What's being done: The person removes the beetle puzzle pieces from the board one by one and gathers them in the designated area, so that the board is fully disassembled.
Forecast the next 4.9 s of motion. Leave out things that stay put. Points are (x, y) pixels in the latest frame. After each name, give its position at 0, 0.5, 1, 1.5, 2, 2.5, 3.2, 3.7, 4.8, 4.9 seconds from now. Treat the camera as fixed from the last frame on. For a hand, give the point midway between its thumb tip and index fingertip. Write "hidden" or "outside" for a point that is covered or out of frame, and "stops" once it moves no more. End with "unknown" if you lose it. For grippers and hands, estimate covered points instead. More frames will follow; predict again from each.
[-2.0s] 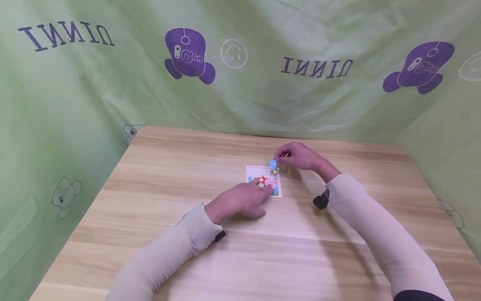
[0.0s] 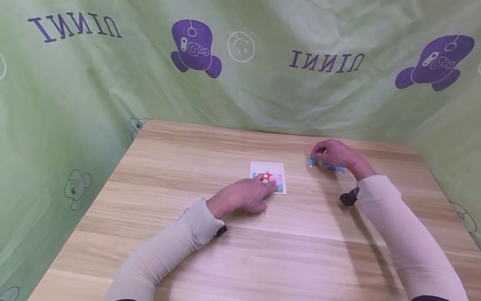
right hand: (314, 157) (298, 165) (287, 173) (279, 172) (277, 180) stops

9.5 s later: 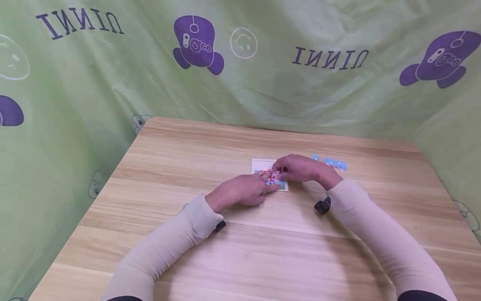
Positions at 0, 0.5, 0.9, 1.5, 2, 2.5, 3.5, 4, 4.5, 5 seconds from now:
pink puzzle piece: (276, 176) (276, 176) (275, 175) (275, 174) (276, 175) (276, 174) (296, 164) (312, 166) (325, 164) (328, 167)
right hand: (276, 178) (278, 180) (276, 178) (277, 177) (275, 177) (276, 177) (296, 165) (314, 165) (328, 164) (329, 167)

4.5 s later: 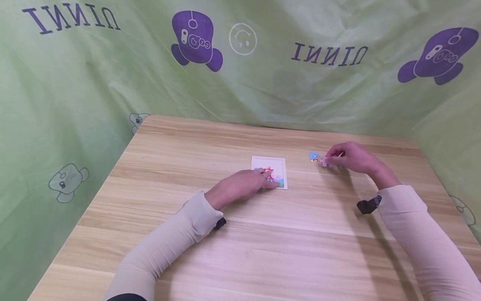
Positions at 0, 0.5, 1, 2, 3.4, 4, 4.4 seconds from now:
pink puzzle piece: (325, 161) (327, 164) (326, 165) (328, 165) (339, 169) hidden hidden
right hand: (328, 161) (328, 164) (328, 164) (331, 166) (341, 165) (315, 163) (286, 167)

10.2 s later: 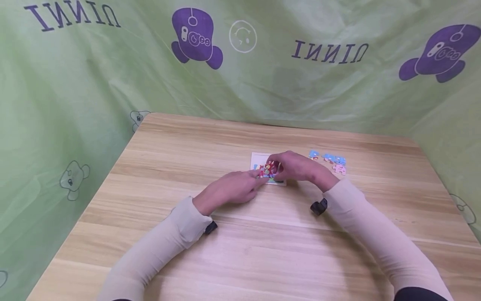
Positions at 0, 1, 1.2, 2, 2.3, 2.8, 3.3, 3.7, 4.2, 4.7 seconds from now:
red spotted puzzle piece: (272, 167) (269, 169) (269, 165) (309, 164) (319, 165) (328, 167) stops
right hand: (272, 173) (271, 170) (273, 164) (313, 162) (325, 162) (333, 162) (332, 161) (332, 160) (322, 159) (288, 163)

